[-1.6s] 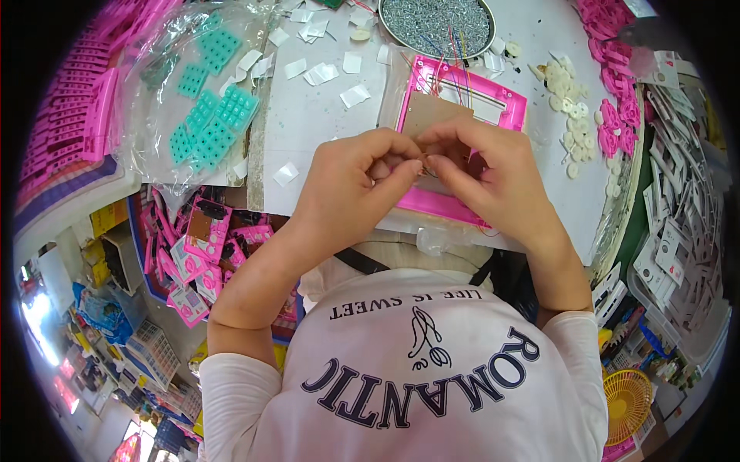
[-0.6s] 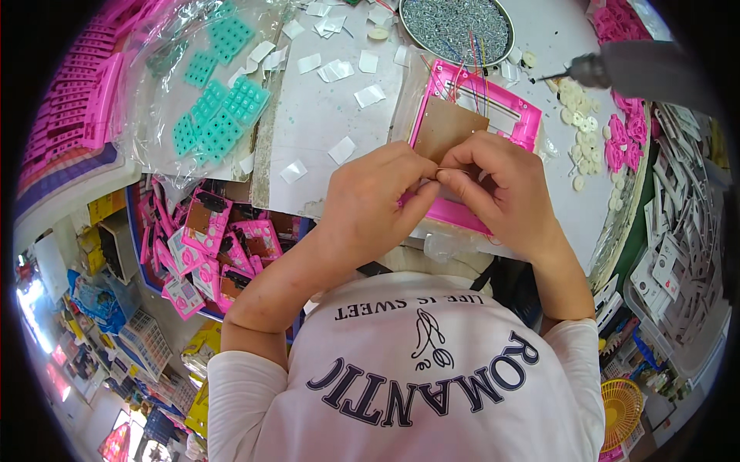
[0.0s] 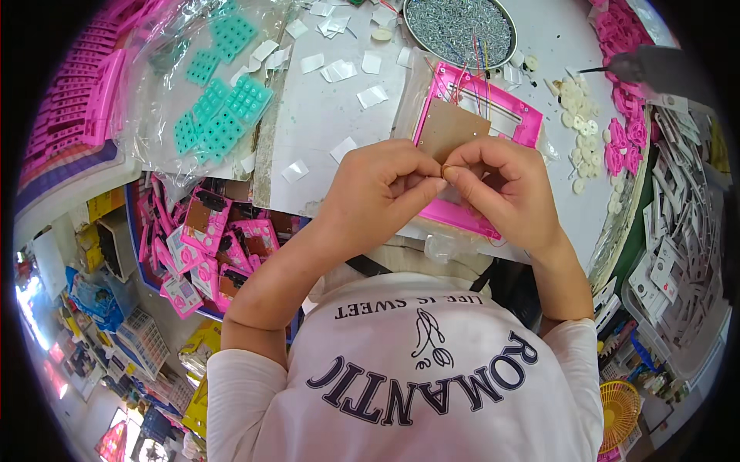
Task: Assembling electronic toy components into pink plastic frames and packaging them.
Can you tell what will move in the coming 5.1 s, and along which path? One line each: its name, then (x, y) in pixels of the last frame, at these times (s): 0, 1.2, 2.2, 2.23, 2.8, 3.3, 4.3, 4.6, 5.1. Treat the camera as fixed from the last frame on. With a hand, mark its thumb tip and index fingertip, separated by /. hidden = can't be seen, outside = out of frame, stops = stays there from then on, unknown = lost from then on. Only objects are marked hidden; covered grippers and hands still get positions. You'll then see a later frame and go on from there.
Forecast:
small orange circuit board: (444, 171) (441, 170) (436, 190) (435, 189) (427, 185) (420, 181) (423, 176) stops
thin red wire: (495, 239) (496, 241) (544, 232) (544, 233) (539, 232) (399, 191) (479, 198) (465, 193) (454, 201)
left hand: (432, 186)/(433, 177) (425, 184)/(427, 173) (431, 174)/(436, 171) (435, 176)/(440, 174) (425, 178)/(427, 166) (378, 203)/(373, 191) (457, 223)/(474, 206) (404, 219)/(430, 185) (402, 219)/(430, 180)
right hand: (453, 174)/(451, 171) (450, 175)/(453, 170) (443, 202)/(449, 191) (443, 203)/(449, 192) (443, 201)/(430, 183) (453, 221)/(434, 177) (495, 204)/(496, 178) (499, 218)/(501, 201) (488, 254)/(491, 243)

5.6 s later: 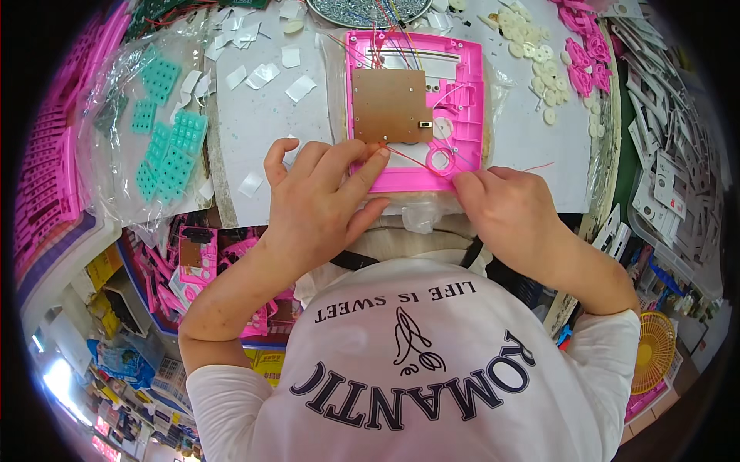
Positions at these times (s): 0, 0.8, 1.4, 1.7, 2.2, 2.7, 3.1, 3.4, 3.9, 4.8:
bunch of multicoloured wires: (395, 44) (395, 44) (391, 47) (392, 35) (364, 44) (381, 29) (373, 40) (370, 43) (393, 27) (374, 53)
left hand: (370, 202)/(385, 156) (420, 232)/(444, 191) (427, 221)/(445, 194) (385, 54)/(372, 24) (338, 36)/(332, 28) (377, 61)/(388, 37) outside (361, 20)/(346, 23) (385, 30)/(378, 32) outside/(350, 9)
right hand: (473, 203)/(474, 196) (451, 202)/(451, 174) (417, 55)/(432, 52) (420, 60)/(433, 59) (406, 86)/(382, 66) (400, 36)/(399, 17) (392, 54)/(397, 45) (384, 76)/(387, 71) (423, 28)/(412, 21) (364, 66)/(371, 54)

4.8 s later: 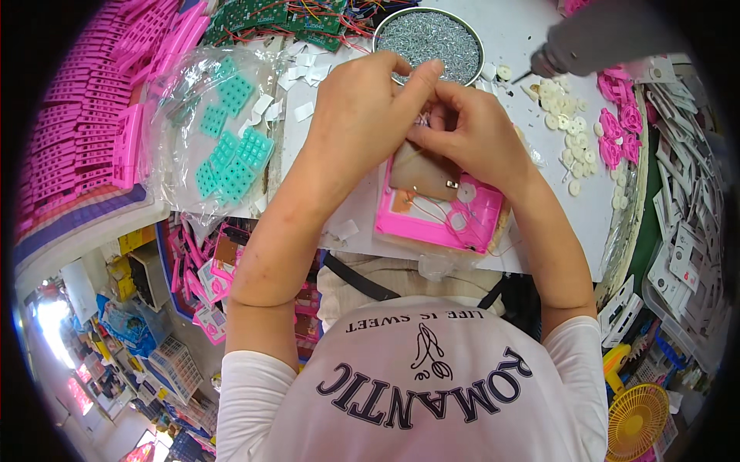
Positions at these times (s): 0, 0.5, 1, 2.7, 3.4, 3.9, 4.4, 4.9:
bunch of multicoloured wires: (423, 118) (421, 133) (434, 141) (443, 135) (425, 125) (426, 129) (447, 113) (464, 130)
left hand: (430, 68)/(408, 72) (416, 148)/(419, 133) (416, 150)/(419, 139) (434, 111)/(432, 98) (415, 132)/(410, 127) (418, 134)/(411, 128) (436, 132)/(433, 118) (445, 140)/(447, 131)
right hand: (414, 128)/(421, 116) (432, 124)/(437, 122) (455, 148)/(458, 142) (462, 148)/(456, 135) (411, 90)/(418, 88) (400, 89)/(410, 87) (463, 109)/(467, 110) (488, 129)/(496, 128)

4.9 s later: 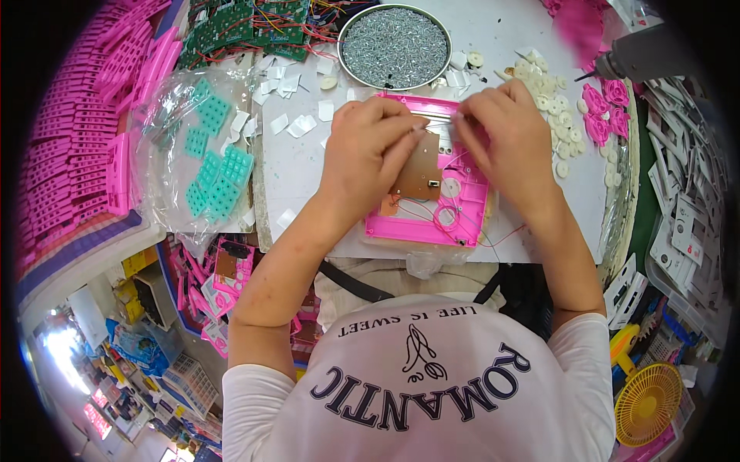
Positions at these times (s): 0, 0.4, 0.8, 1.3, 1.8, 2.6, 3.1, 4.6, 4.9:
bunch of multicoloured wires: (439, 122) (441, 132) (445, 158) (448, 164) (449, 143) (447, 156) hidden (432, 107) (430, 111)
left hand: (420, 135)/(421, 126) (430, 127)/(431, 118) (438, 146)/(438, 141) (435, 158)/(436, 147) (439, 128)/(430, 122) (433, 131)/(433, 124) (442, 125)/(441, 118) (426, 119)/(421, 112) (423, 124)/(419, 113)
right hand: (464, 119)/(470, 117) (452, 185)/(456, 175) (451, 179)/(455, 171) (458, 176)/(468, 170) (475, 163)/(471, 154) (466, 185)/(457, 161) (460, 198)/(447, 158) (445, 117)/(445, 103) (441, 122)/(440, 108)

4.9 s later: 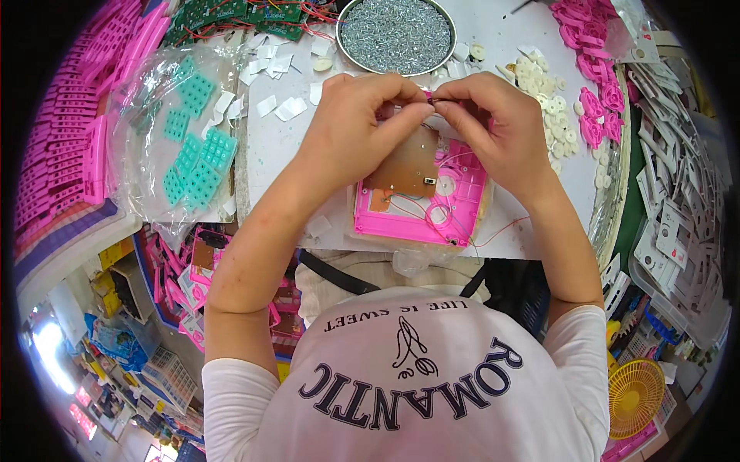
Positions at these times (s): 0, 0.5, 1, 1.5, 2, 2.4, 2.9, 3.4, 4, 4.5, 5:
black plastic housing: hidden hidden hidden hidden outside (515, 220) (433, 152) (438, 156) (431, 161) (417, 165) (420, 166)
grey electric screwdriver: (636, 46) (636, 46) (636, 46) (636, 46) (636, 46) (636, 46) (636, 46) (636, 46) (636, 46) (636, 46) (622, 36)
bunch of multicoloured wires: (430, 100) (427, 118) hidden hidden hidden hidden hidden hidden hidden hidden hidden
left hand: (423, 114)/(419, 102) (419, 133)/(417, 129) (409, 145)/(413, 137) (400, 149)/(400, 141) (404, 142)/(404, 135) (394, 131)/(396, 124) (398, 136)/(400, 126) (407, 137)/(409, 129) (405, 142)/(411, 131) (407, 137)/(397, 132) (411, 132)/(408, 122)
right hand: (441, 112)/(441, 98) (452, 161)/(431, 108) (540, 93)/(539, 70) outside (526, 2)/outside (522, 236)/(520, 162) (457, 180)/(448, 120) (456, 179)/(448, 131) (451, 179)/(434, 137) (450, 181)/(428, 145) (453, 183)/(429, 136)

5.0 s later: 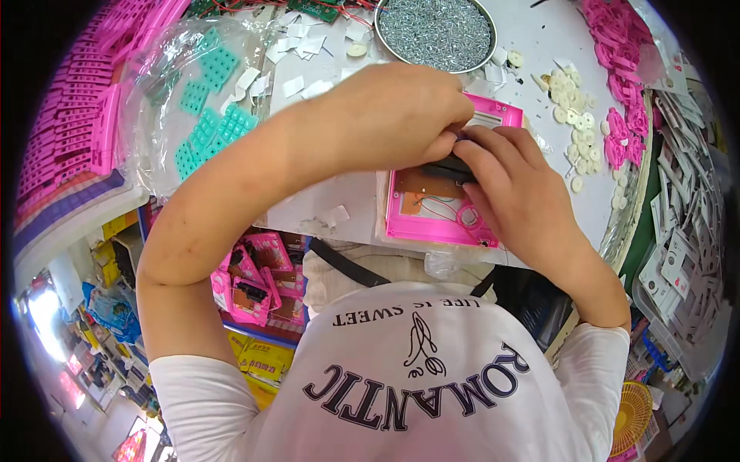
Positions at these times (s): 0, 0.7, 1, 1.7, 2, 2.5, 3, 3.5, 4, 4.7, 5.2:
black plastic housing: (449, 167) (454, 161) (481, 166) (487, 165) (467, 163) (463, 163) (461, 160) (461, 165) (470, 166) (460, 164) (459, 165)
grey electric screwdriver: (671, 79) (653, 62) (663, 204) (669, 240) (660, 192) (664, 165) (679, 83) (679, 83) (679, 83) (679, 83) hidden
left hand: (444, 132)/(441, 121) (454, 37)/(434, 33) (462, 173)/(460, 169) (467, 176)/(465, 152) (444, 187)/(444, 143) (438, 179)/(444, 138) (442, 128)/(441, 121) (435, 142)/(439, 139) (433, 154)/(429, 140) (437, 144)/(432, 138) (433, 146)/(437, 137)

